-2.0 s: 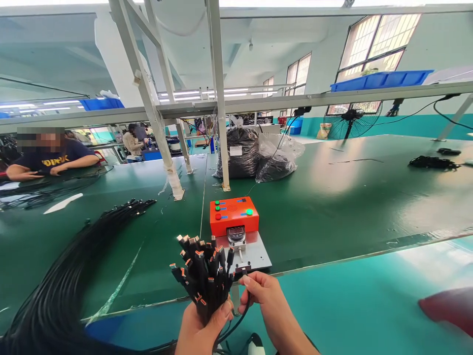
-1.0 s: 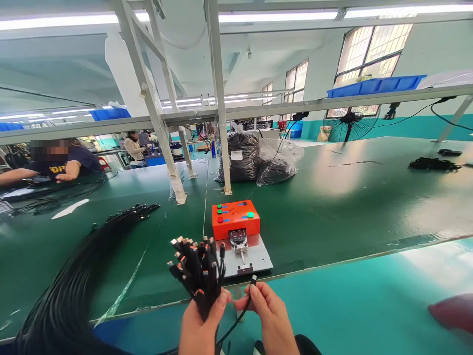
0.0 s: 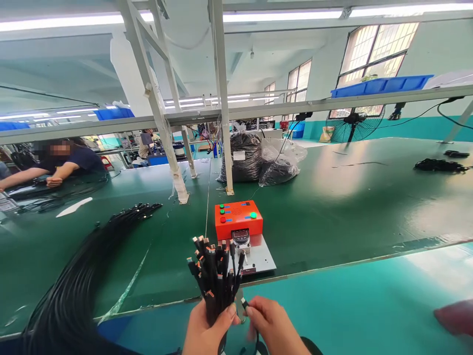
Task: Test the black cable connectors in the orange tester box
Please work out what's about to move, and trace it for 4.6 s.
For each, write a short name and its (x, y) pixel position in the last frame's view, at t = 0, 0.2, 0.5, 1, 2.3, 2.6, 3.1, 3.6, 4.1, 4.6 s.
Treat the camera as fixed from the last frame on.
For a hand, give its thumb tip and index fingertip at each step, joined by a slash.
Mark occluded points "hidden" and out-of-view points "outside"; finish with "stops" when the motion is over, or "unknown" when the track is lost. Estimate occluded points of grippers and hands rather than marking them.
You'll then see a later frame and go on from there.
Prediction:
bundle of black cables: (217, 279) (224, 279) (229, 283) (211, 276) (199, 280) (210, 279) (215, 282) (222, 280) (209, 284) (214, 285)
black cable: hidden hidden (252, 271) (252, 286) hidden hidden hidden hidden hidden hidden
black cable: hidden hidden hidden hidden hidden hidden hidden (249, 272) (252, 285) (252, 286)
left hand: (235, 300)/(234, 312) (243, 306)/(238, 313) (249, 314)/(241, 319) (233, 294)/(229, 320) (229, 296)/(229, 293) (234, 297)/(234, 308) (234, 301)/(233, 300) (243, 311)/(240, 309) (230, 300)/(232, 321) (232, 304)/(235, 308)
right hand: (247, 305)/(243, 315) (257, 294)/(253, 274) (254, 278)/(249, 267) (249, 280)/(255, 290) (252, 284)/(248, 293) (246, 276)/(254, 291) (245, 270)/(250, 283) (255, 292)/(251, 269) (248, 280)/(255, 292) (247, 273)/(253, 285)

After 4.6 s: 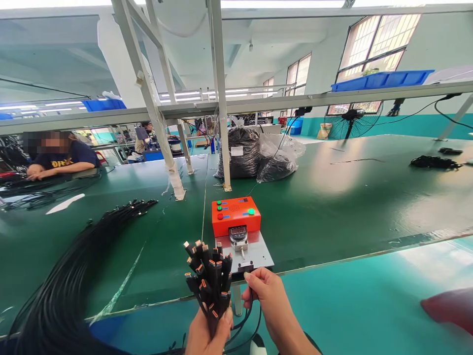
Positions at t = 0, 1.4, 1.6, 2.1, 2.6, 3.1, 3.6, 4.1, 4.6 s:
bundle of black cables: (211, 284) (213, 271) (215, 267) (219, 266) (214, 274) (201, 277) (211, 279) (217, 275) (230, 287)
black cable: hidden (250, 289) (250, 282) (249, 279) (242, 315) hidden hidden hidden hidden
left hand: (229, 303)/(233, 306) (232, 292)/(230, 284) (234, 290)/(231, 282) (237, 291)/(237, 282) (235, 294)/(232, 294) (229, 294)/(230, 298) (232, 295)/(230, 290) (235, 298)/(235, 293) (248, 313)/(245, 323)
right hand: (245, 270)/(250, 283) (247, 285)/(243, 287) (245, 279)/(243, 288) (244, 270)/(242, 277) (243, 310)/(242, 312) (249, 279)/(246, 295) (243, 269)/(243, 282) (241, 311)/(238, 303) (246, 283)/(239, 271)

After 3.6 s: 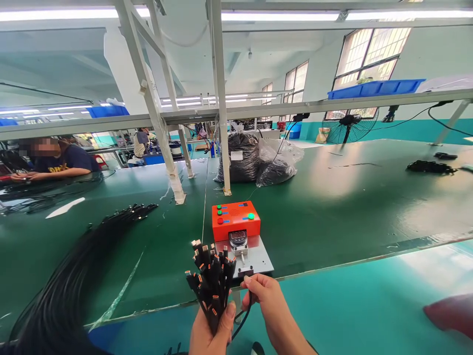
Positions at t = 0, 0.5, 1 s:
bundle of black cables: (211, 284) (218, 280) (231, 292)
left hand: (232, 300)/(230, 295) (236, 303)/(236, 298) (249, 318)/(246, 329)
right hand: (244, 274)/(244, 287) (241, 317)/(238, 309) (246, 288)/(240, 276)

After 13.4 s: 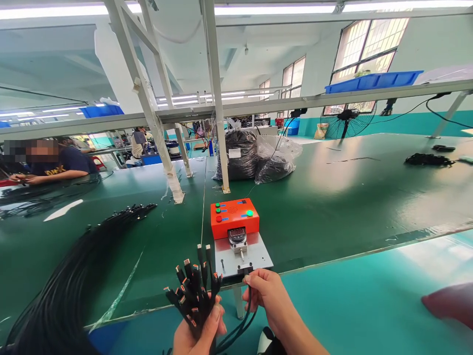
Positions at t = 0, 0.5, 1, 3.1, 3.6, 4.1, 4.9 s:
bundle of black cables: hidden hidden (216, 303) hidden hidden (207, 287) (186, 293)
black cable: hidden hidden hidden (257, 285) (251, 284) (254, 301) hidden
right hand: (246, 276)/(249, 284) (248, 292)/(252, 300) (241, 292)/(229, 301) (253, 273)/(248, 291) (244, 271)/(242, 287) (252, 300)/(256, 310) (261, 270)/(258, 286)

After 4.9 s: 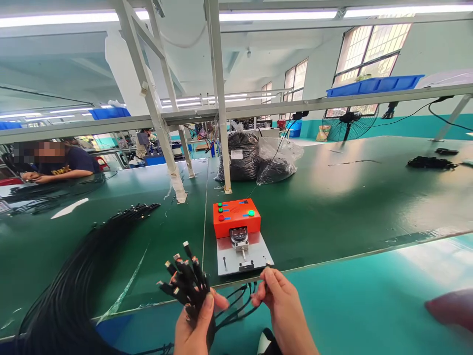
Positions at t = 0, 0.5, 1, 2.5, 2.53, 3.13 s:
bundle of black cables: (190, 287) hidden hidden (214, 279) (215, 279) (231, 289)
black cable: (264, 278) (252, 281) (251, 307) hidden hidden hidden
right hand: (262, 267)/(259, 282) (246, 269)/(244, 281) (253, 310)/(253, 318) (243, 264)/(248, 277) (243, 264)/(248, 277) (251, 282)/(241, 279)

